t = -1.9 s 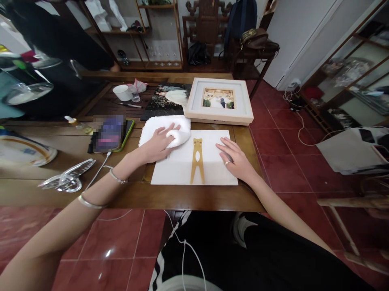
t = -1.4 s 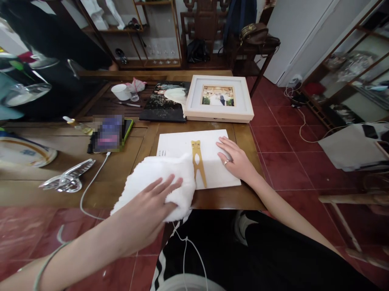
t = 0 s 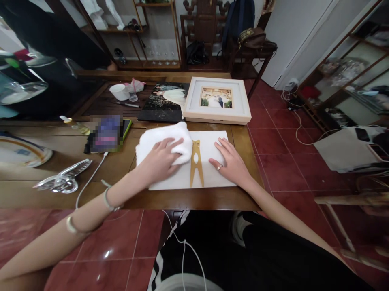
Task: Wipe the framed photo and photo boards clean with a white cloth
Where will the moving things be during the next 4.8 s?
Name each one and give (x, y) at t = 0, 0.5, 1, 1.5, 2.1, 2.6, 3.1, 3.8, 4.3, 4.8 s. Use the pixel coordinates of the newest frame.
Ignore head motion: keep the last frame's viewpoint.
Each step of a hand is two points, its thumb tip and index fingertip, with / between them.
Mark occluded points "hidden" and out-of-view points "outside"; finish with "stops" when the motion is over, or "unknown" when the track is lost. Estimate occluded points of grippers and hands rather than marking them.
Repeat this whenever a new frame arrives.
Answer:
white cloth: (164, 145) (158, 179) (167, 141) (161, 179) (175, 136) (178, 187) (183, 134) (196, 165) (209, 136) (188, 180)
left hand: (176, 163)/(178, 161) (162, 202)/(170, 203) (174, 159)/(179, 159) (169, 200)/(167, 208) (189, 151)/(195, 146) (190, 210)/(190, 211) (201, 141)/(198, 144) (210, 188)/(213, 182) (230, 137)/(220, 143) (206, 197)/(209, 191)
right hand: (209, 160)/(213, 143) (210, 159)/(214, 143) (213, 159)/(214, 143) (214, 159)/(214, 143) (213, 159)/(213, 145) (219, 155)/(215, 143) (220, 155)/(215, 144) (225, 152)/(217, 144) stops

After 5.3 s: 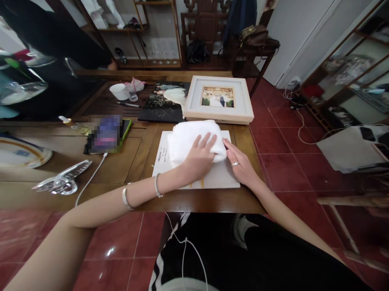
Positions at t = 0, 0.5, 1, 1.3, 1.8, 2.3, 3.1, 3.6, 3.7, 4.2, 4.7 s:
white cloth: (196, 143) (191, 197) (170, 137) (160, 176) (161, 146) (163, 147) (167, 136) (163, 182) (163, 190) (172, 138) (178, 180)
left hand: (210, 159)/(213, 157) (202, 228)/(205, 224) (178, 152)/(185, 151) (163, 196)/(168, 207) (167, 164)/(171, 167) (168, 167)/(173, 168) (174, 149)/(176, 151) (165, 199)/(172, 208) (164, 207)/(172, 218) (184, 151)/(190, 149) (189, 199)/(194, 200)
right hand: (227, 151)/(220, 138) (220, 157)/(217, 141) stops

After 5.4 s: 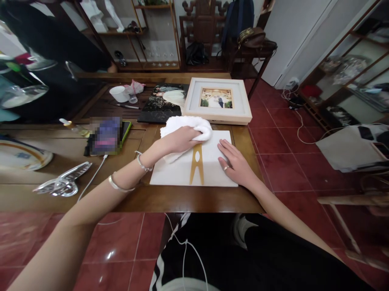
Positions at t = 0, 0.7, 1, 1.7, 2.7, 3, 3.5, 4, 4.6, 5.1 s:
white cloth: (185, 133) (193, 179) (195, 141) (191, 188) (193, 138) (193, 179) (191, 135) (186, 178) (181, 133) (170, 174)
left hand: (201, 140)/(198, 142) (207, 198)/(209, 193) (206, 155)/(209, 152) (209, 204)/(210, 198) (202, 149)/(203, 152) (211, 194)/(211, 187) (198, 148)/(206, 146) (196, 203)/(202, 198) (184, 144)/(189, 148) (161, 196)/(178, 203)

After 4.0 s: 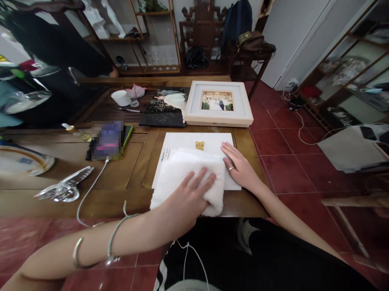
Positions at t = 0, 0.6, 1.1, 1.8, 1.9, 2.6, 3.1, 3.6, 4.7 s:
white cloth: (188, 182) (182, 137) (172, 178) (162, 164) (160, 182) (172, 142) (166, 178) (181, 139) hidden
left hand: (199, 207)/(204, 203) (186, 147)/(191, 151) (163, 201)/(180, 208) (163, 186)/(173, 192) (157, 203)/(169, 213) (183, 157)/(187, 158) (173, 203)/(174, 209) (199, 147)/(197, 149) unknown

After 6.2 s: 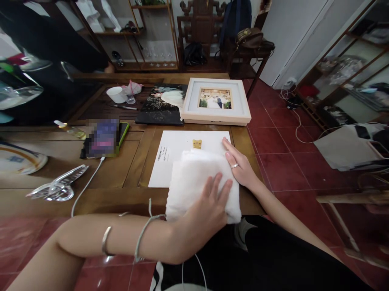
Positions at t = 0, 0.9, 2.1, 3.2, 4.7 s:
white cloth: (202, 186) (203, 134) (191, 146) (158, 142) (161, 171)
left hand: (221, 209)/(221, 201) (207, 142)/(211, 147) (194, 163)/(203, 164) (168, 158)/(176, 158) (169, 195)/(171, 200)
right hand: (227, 152)/(221, 138) (220, 158)/(215, 145) stops

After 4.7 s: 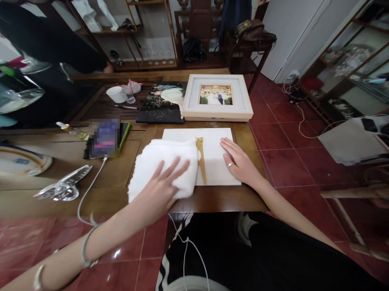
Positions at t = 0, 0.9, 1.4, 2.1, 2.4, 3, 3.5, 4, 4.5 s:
white cloth: (164, 170) (178, 134) (183, 134) (192, 137) (198, 178) (197, 143) (198, 183) (201, 136) (188, 136)
left hand: (173, 193)/(174, 198) (199, 138)/(187, 142) (198, 141)/(191, 146) (204, 150)/(205, 150) (214, 200)/(215, 195) (215, 160)/(217, 159) (210, 208)/(213, 210) (203, 149)/(214, 153) (196, 145)/(202, 149)
right hand: (224, 154)/(217, 141) (224, 154)/(218, 142) (224, 155)/(218, 142) (226, 152)/(219, 141) (227, 151)/(219, 139) (230, 147)/(224, 136) (228, 149)/(220, 139) (223, 155)/(217, 141) (223, 155)/(219, 141)

